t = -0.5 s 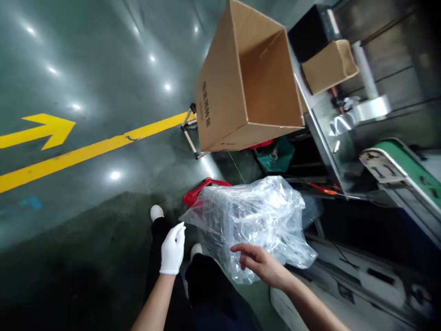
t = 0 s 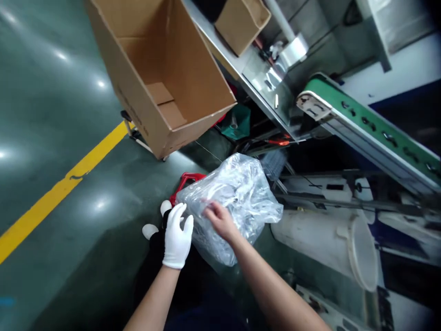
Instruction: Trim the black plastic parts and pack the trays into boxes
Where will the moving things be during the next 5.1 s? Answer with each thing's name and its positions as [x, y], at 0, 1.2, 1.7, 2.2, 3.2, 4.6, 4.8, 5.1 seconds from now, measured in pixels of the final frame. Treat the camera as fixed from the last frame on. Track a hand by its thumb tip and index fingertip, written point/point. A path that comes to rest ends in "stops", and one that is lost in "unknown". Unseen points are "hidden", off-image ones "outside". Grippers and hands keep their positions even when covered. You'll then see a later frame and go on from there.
clear plastic bag of stacked trays: [231, 204] [206, 205] [211, 203] [225, 204] [235, 220] [242, 222] [245, 222] [246, 223]
right hand: [204, 208]/[202, 201] [180, 203]/[177, 200] [149, 215]/[154, 215] [168, 202]/[178, 196] [180, 192]/[180, 194] stops

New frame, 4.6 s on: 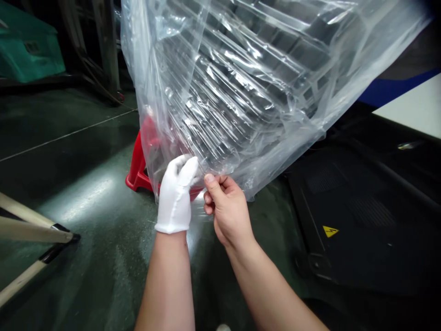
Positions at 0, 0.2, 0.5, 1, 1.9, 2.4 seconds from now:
clear plastic bag of stacked trays: [245, 83] [248, 77] [251, 74] [250, 71] [250, 57] [259, 50]
left hand: [195, 159]/[192, 156] [210, 159]/[183, 144] [221, 164]/[180, 138] [218, 168]/[213, 150] [215, 168]/[218, 157] [214, 162]/[219, 139]
right hand: [207, 174]/[213, 184] [207, 174]/[211, 186] [205, 179]/[210, 188] [204, 182]/[207, 184] [228, 158]/[230, 177] [225, 161]/[229, 179]

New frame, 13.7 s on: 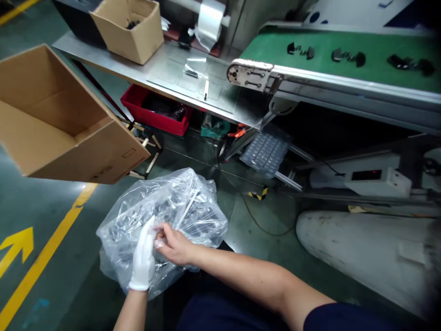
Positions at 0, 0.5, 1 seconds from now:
clear plastic bag of stacked trays: [164, 225] [174, 219] [169, 223]
right hand: [154, 248]/[153, 231] [154, 245]/[146, 228] [192, 239]/[183, 225]

